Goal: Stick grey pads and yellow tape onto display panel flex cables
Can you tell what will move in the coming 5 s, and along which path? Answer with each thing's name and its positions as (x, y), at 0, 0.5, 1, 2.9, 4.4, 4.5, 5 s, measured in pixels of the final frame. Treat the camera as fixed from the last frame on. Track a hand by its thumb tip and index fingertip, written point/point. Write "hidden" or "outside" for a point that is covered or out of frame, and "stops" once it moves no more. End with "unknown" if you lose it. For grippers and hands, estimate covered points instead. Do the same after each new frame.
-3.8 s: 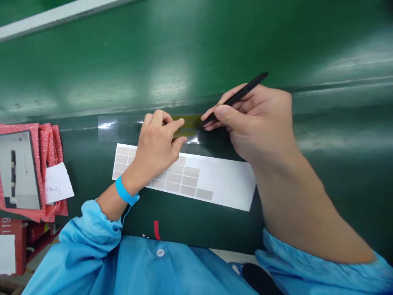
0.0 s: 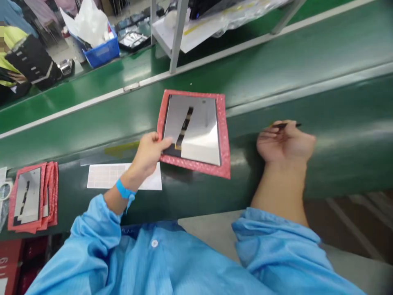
black tweezers: (286, 125) (257, 160) (218, 171) hidden (224, 170) (226, 170) (225, 174)
display panel on pink bubble wrap: (193, 131) (196, 165) (197, 160) (203, 161) stops
small yellow tape piece: (268, 126) (232, 165) (201, 190) hidden (194, 188) (194, 188) hidden
left hand: (175, 137)/(170, 140) (172, 191)/(171, 188) (169, 190)/(172, 183) (189, 197)/(192, 188) (207, 213)/(201, 188) (208, 213)/(199, 187) (203, 214)/(198, 192)
right hand: (285, 122)/(288, 126) (247, 155)/(257, 158) (207, 173)/(216, 169) unknown

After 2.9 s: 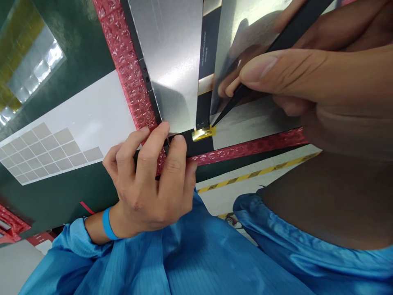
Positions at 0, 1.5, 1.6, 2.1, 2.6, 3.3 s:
black tweezers: hidden (343, 27) hidden (334, 50) (108, 149) (89, 137)
left hand: (184, 161)/(189, 141) (223, 176)/(211, 128) (226, 179)/(206, 131) (212, 177)/(203, 141) (96, 165)/(83, 145) (101, 167)/(88, 145)

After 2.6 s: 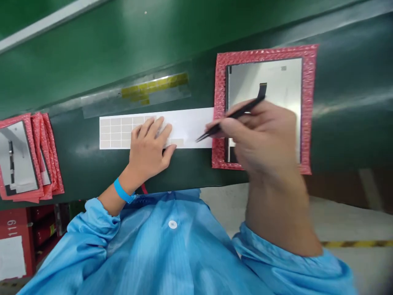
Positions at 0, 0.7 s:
black tweezers: (231, 118) (204, 116)
right hand: (217, 122)/(230, 116) (190, 122)/(201, 116)

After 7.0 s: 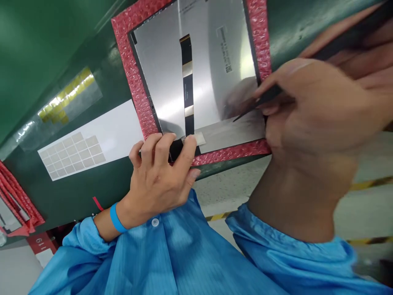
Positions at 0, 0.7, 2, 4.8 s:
black tweezers: (310, 62) (316, 61) (251, 93) hidden
display panel on pink bubble wrap: (196, 78) (196, 78) (196, 78) (8, 205)
small grey pad: (199, 139) (199, 139) (199, 139) (49, 219)
left hand: (196, 170)/(190, 141) (212, 185)/(194, 138) (187, 178)/(173, 150) (20, 222)/(6, 209)
right hand: (269, 70)/(291, 68) (279, 67)/(282, 66) (240, 91)/(249, 84) unknown

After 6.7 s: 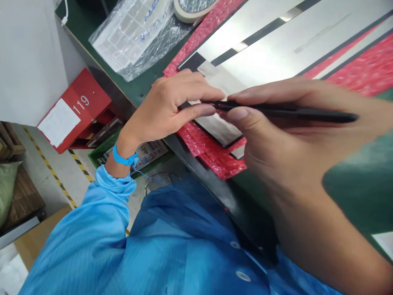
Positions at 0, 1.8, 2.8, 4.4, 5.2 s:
black tweezers: (284, 112) hidden (266, 123) hidden hidden
display panel on pink bubble wrap: (289, 37) (289, 37) (289, 37) (262, 55) outside
small grey pad: (208, 70) (208, 70) (208, 70) (199, 83) hidden
left hand: (219, 106)/(220, 107) (193, 123)/(197, 117) (195, 124)/(200, 108) (194, 64)/(204, 46) unknown

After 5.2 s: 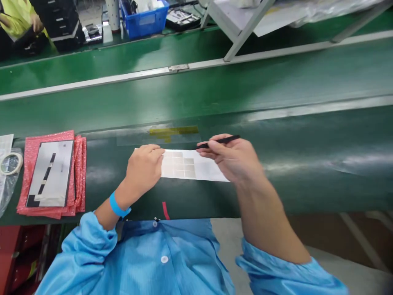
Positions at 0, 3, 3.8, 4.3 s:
black tweezers: (218, 142) hidden (212, 115) (211, 116)
left hand: (161, 157)/(166, 155) (187, 137)/(187, 132) stops

